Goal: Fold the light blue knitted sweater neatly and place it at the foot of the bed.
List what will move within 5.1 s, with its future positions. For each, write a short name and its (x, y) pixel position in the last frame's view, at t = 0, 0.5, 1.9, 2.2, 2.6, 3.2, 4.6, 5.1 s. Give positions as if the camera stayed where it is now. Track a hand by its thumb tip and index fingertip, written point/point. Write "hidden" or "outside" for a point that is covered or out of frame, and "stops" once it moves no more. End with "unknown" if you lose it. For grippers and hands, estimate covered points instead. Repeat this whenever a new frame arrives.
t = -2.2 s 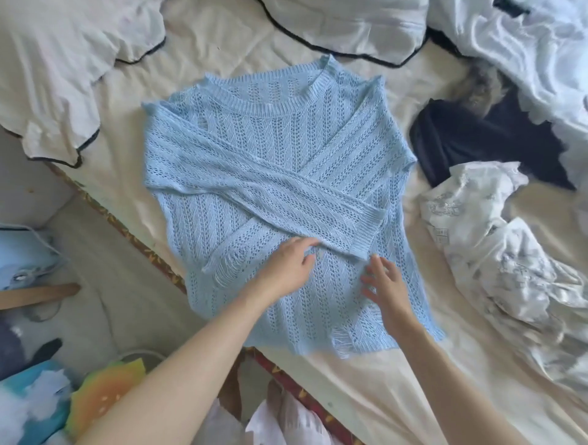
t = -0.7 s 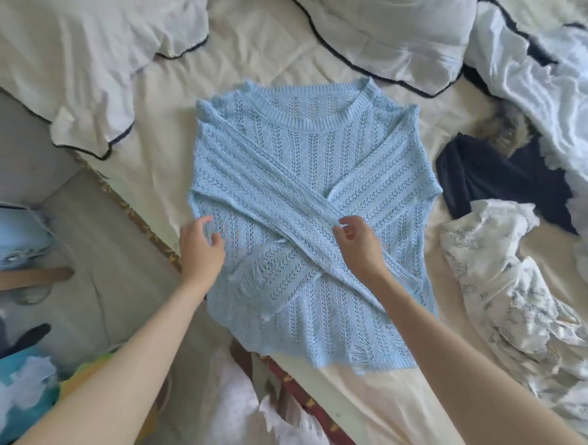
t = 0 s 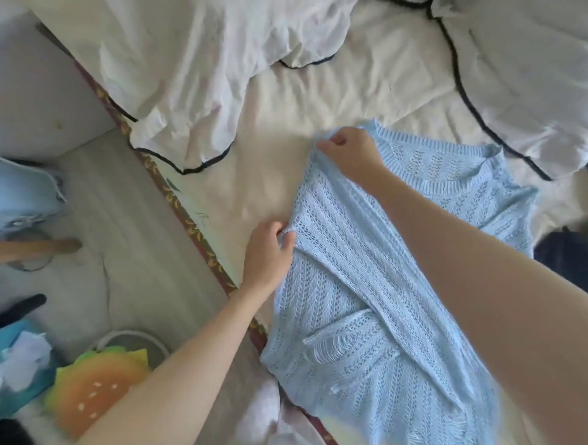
light blue knitted sweater: (390, 280) (393, 277) (384, 272) (386, 278) (394, 300) (433, 334) (386, 214) (370, 208)
left hand: (288, 226)/(286, 233) (283, 233)/(275, 231) (287, 425)/(281, 416) (271, 432)/(265, 420) outside/(259, 443) (277, 398)/(285, 414) (398, 182)/(404, 153) (414, 266)/(411, 237)
right hand: (320, 141)/(329, 159) (313, 131)/(321, 135) (453, 436)/(455, 409) (474, 426)/(494, 408) outside outside (458, 198)/(466, 167) (470, 288)/(480, 266)

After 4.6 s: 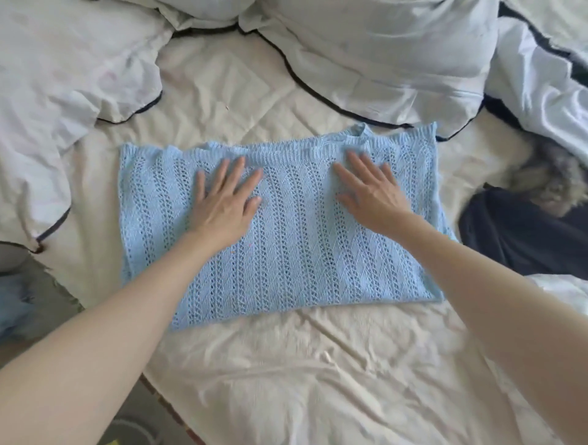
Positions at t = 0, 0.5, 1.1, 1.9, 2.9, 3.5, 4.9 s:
light blue knitted sweater: (285, 229) (278, 228) (283, 228) (283, 232) (247, 257) (358, 231) (405, 334)
left hand: (256, 195)/(255, 164) (301, 281)/(299, 249) (273, 300)/(270, 268) (144, 307)/(129, 296) (79, 302)/(79, 291) (387, 312)/(395, 281) (295, 313)/(299, 324)
right hand: (339, 191)/(336, 158) (390, 288)/(396, 259) (460, 282)/(455, 286) (272, 316)/(274, 273) (229, 340)/(237, 299) (436, 280)/(417, 287) (508, 330)/(520, 341)

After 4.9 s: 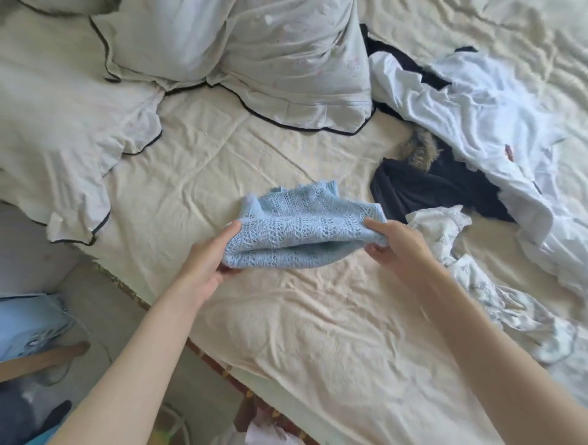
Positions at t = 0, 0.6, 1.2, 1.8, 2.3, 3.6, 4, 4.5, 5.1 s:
light blue knitted sweater: (303, 229) (303, 166) (298, 284) (297, 240) (299, 244) (292, 250) (292, 282) (339, 408) outside
left hand: (242, 223)/(246, 231) (214, 156)/(219, 168) (243, 308)/(241, 309) (246, 245)/(236, 236) (260, 222)/(251, 229) (252, 237)/(242, 238) (248, 264)/(239, 260) (295, 364)/(284, 340) outside
right hand: (361, 222)/(367, 225) (390, 158)/(397, 155) (362, 307)/(371, 308) (336, 240)/(341, 229) (322, 258)/(323, 234) (330, 243)/(340, 223) (331, 273)/(340, 253) outside/(420, 416) outside

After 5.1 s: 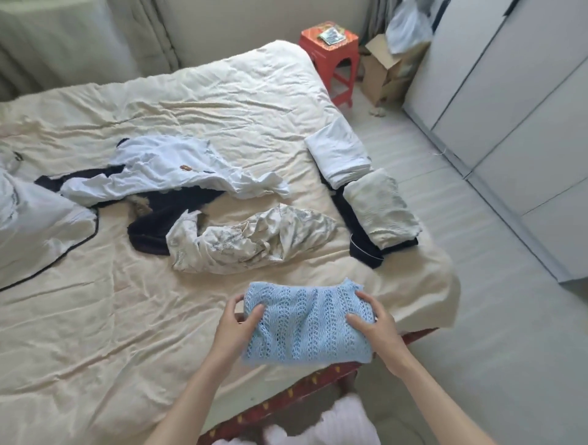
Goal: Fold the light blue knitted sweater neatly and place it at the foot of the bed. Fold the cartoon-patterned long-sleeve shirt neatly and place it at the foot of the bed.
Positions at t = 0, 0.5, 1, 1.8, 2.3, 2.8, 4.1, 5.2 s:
light blue knitted sweater: (308, 323) (353, 190) (348, 140) (345, 149) stops
cream cartoon-patterned shirt: (248, 240) (248, 240) (248, 240) (248, 240) (248, 240) (248, 240) (271, 257) (280, 278)
left hand: (263, 305)/(251, 295) (333, 151)/(323, 144) (341, 103)/(339, 97) (351, 141)/(349, 127) (289, 210)/(276, 194) (258, 274)/(245, 255) (262, 305)/(259, 296) (247, 259)/(230, 250)
right hand: (343, 316)/(351, 293) (390, 187)/(395, 177) (359, 154)/(370, 147) (355, 157)/(357, 146) (329, 196)/(322, 178) (281, 240)/(271, 232) (318, 262)/(316, 266) (260, 243)/(255, 240)

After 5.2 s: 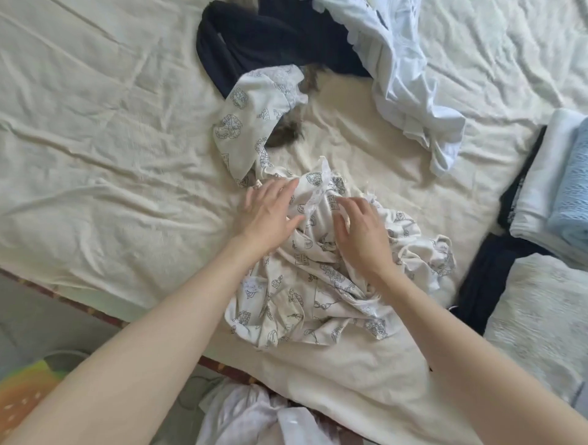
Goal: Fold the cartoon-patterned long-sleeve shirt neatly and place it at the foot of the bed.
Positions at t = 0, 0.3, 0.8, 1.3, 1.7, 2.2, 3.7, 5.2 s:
cream cartoon-patterned shirt: (317, 257) (325, 263) (317, 254) (319, 238) (307, 242) (310, 239) (123, 315) outside
left hand: (303, 211)/(294, 175) (320, 193)/(297, 190) (266, 199)/(275, 204) (218, 250)/(236, 240) (238, 376)/(239, 349) (264, 313)/(303, 293) unknown
right hand: (338, 211)/(336, 197) (361, 213)/(361, 217) (380, 206)/(372, 212) (467, 268)/(452, 266) (383, 367)/(384, 342) (364, 336)/(367, 310) unknown

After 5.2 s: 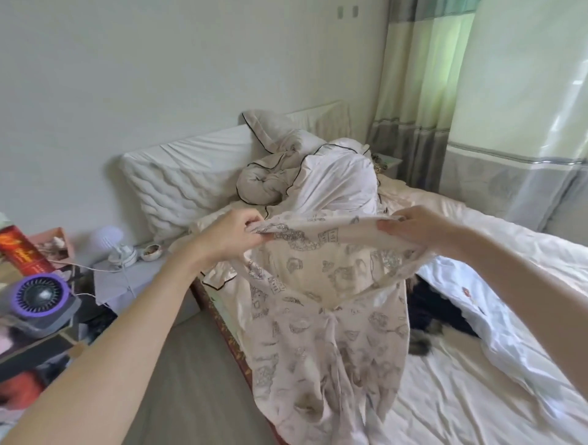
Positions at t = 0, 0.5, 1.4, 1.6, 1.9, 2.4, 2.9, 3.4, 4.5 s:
cream cartoon-patterned shirt: (329, 335) (324, 315) (307, 265) (313, 263) (312, 274) (305, 255) (313, 259) (327, 291) (307, 317)
left hand: (278, 235)/(270, 236) (274, 213)/(276, 221) (247, 150)/(248, 147) (240, 170)/(248, 145) (249, 177)/(253, 159) (235, 141)/(237, 143) (230, 138)/(235, 137) (244, 203)/(259, 192) (248, 217)/(243, 212)
right hand: (374, 221)/(382, 231) (378, 205)/(373, 222) (392, 176)/(365, 166) (398, 185)/(370, 172) (378, 196)/(362, 200) (381, 135)/(364, 150) (390, 168)/(374, 145) (393, 161)/(404, 176) (372, 205)/(378, 204)

